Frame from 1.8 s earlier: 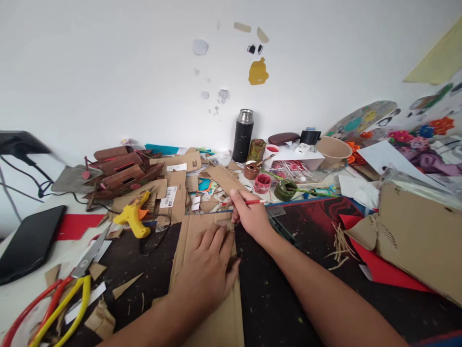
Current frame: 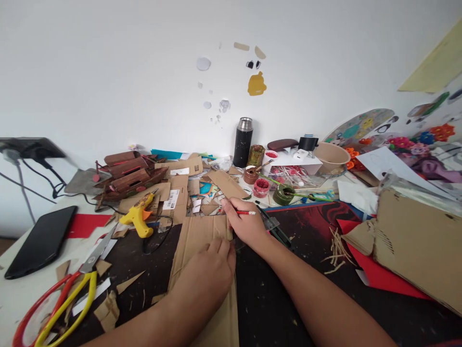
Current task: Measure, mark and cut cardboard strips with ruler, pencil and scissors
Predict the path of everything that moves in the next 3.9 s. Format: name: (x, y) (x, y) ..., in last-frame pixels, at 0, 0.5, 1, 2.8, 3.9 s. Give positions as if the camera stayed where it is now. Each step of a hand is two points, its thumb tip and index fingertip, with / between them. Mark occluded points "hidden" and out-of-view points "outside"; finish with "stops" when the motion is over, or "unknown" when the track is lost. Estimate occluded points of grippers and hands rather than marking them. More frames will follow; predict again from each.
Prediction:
rectangular cardboard sheet: (206, 281) (204, 285) (212, 286) (222, 284) (218, 283)
clear plastic ruler: (237, 245) (225, 251) (222, 256) (198, 288) (204, 290)
left hand: (220, 261)/(231, 252) (200, 266)/(218, 254) (207, 291)/(224, 263) (191, 229)/(198, 240) (207, 273)/(216, 244)
right hand: (222, 200)/(230, 218) (221, 201)/(227, 219) (219, 202)/(224, 219) (216, 207)/(224, 224) (218, 198)/(220, 215)

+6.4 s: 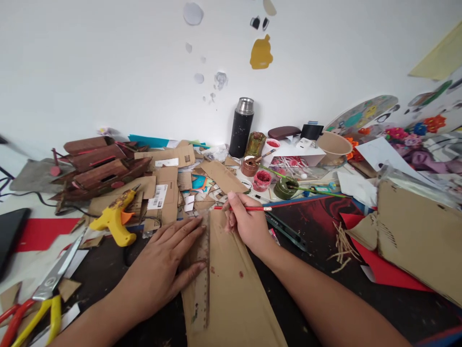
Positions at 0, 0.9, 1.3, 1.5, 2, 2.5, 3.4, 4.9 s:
clear plastic ruler: (202, 271) (195, 270) (196, 268) (196, 268) (196, 265) (197, 261) (199, 252) (201, 242)
left hand: (203, 260)/(206, 227) (198, 258)/(208, 222) (198, 257)/(208, 221) (199, 256)/(208, 221) (198, 255)/(208, 221) (198, 255)/(207, 218) (196, 256)/(206, 220) (193, 257)/(205, 223)
right hand: (227, 189)/(224, 211) (224, 192)/(221, 214) (225, 193)/(222, 215) (224, 195)/(222, 217) (224, 195)/(222, 218) (223, 199)/(222, 222) (223, 199)/(222, 223) unknown

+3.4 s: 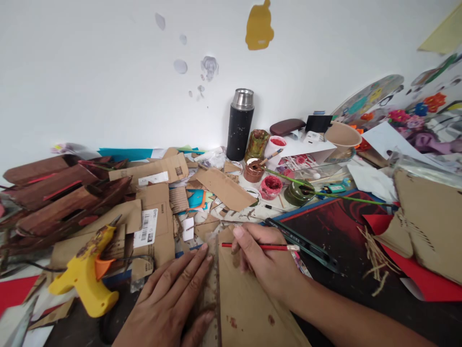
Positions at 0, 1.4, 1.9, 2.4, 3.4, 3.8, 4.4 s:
red pencil: (261, 247) hidden hidden (189, 323) (261, 242) (263, 242) (260, 244)
clear plastic ruler: (212, 304) (211, 285) (212, 286) (211, 282) (212, 322) stops

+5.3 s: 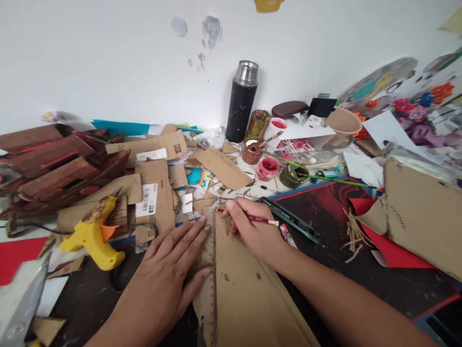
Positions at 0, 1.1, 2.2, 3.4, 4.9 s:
red pencil: (251, 218) (252, 240) (260, 228) (255, 217) (252, 219)
rectangular cardboard sheet: (240, 287) (240, 287) (240, 287) (250, 297) (238, 295)
clear plastic ruler: (209, 278) (209, 277) (209, 277) (209, 260) (224, 270)
left hand: (207, 264)/(211, 228) (207, 263)/(212, 226) (207, 263)/(213, 226) (230, 332)/(246, 281) outside/(265, 317)
right hand: (228, 202)/(228, 223) (220, 223)/(236, 248) (228, 208)/(231, 236) (232, 203)/(226, 221) (224, 208)/(223, 224)

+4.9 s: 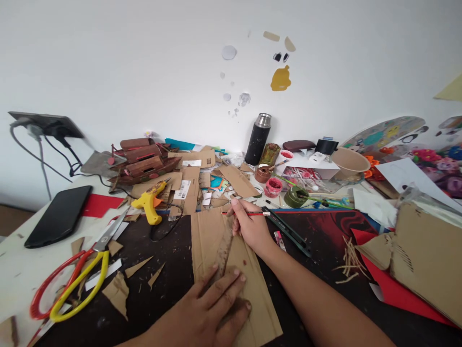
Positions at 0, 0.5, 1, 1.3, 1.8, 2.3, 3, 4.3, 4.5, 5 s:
red pencil: (250, 213) (251, 215) (252, 213) (252, 212) (252, 213) (252, 213) (252, 212) (254, 211) (257, 207) (257, 206)
clear plastic ruler: (222, 256) (220, 253) (228, 254) (234, 265) (236, 270) (232, 271) (231, 271) (228, 263) (230, 253) (215, 241)
left hand: (217, 328)/(247, 305) (207, 325)/(240, 308) (208, 319)/(241, 292) (210, 326)/(242, 301) (212, 335)/(245, 306) (224, 342)/(242, 313) (224, 342)/(243, 313) (222, 265)/(226, 253) (222, 251)/(222, 250) (217, 283)/(220, 255)
right hand: (231, 197)/(229, 215) (234, 196)/(230, 214) (235, 196)/(231, 214) (235, 194)/(232, 213) (234, 194)/(230, 212) (234, 194)/(229, 213) (234, 195)/(230, 213) (237, 193)/(230, 211) (242, 189)/(234, 206) (242, 188)/(235, 206)

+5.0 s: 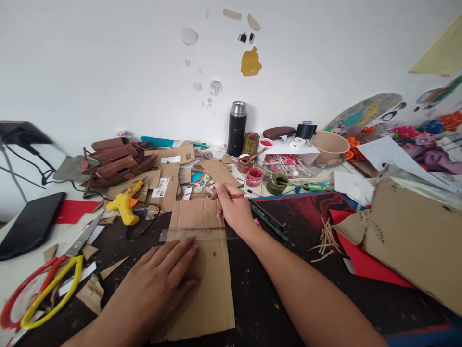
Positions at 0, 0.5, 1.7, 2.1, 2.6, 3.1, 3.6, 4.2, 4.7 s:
red pencil: (233, 197) (232, 197) (229, 202) (229, 201) (228, 202) (226, 204) (225, 206) (225, 206) (226, 200)
right hand: (215, 180)/(212, 199) (212, 182)/(212, 200) (208, 189)/(209, 205) (207, 189)/(208, 205) (206, 190)/(207, 206) (204, 191)/(206, 208) (202, 194)/(205, 210) (203, 193)/(205, 210) (203, 185)/(207, 205)

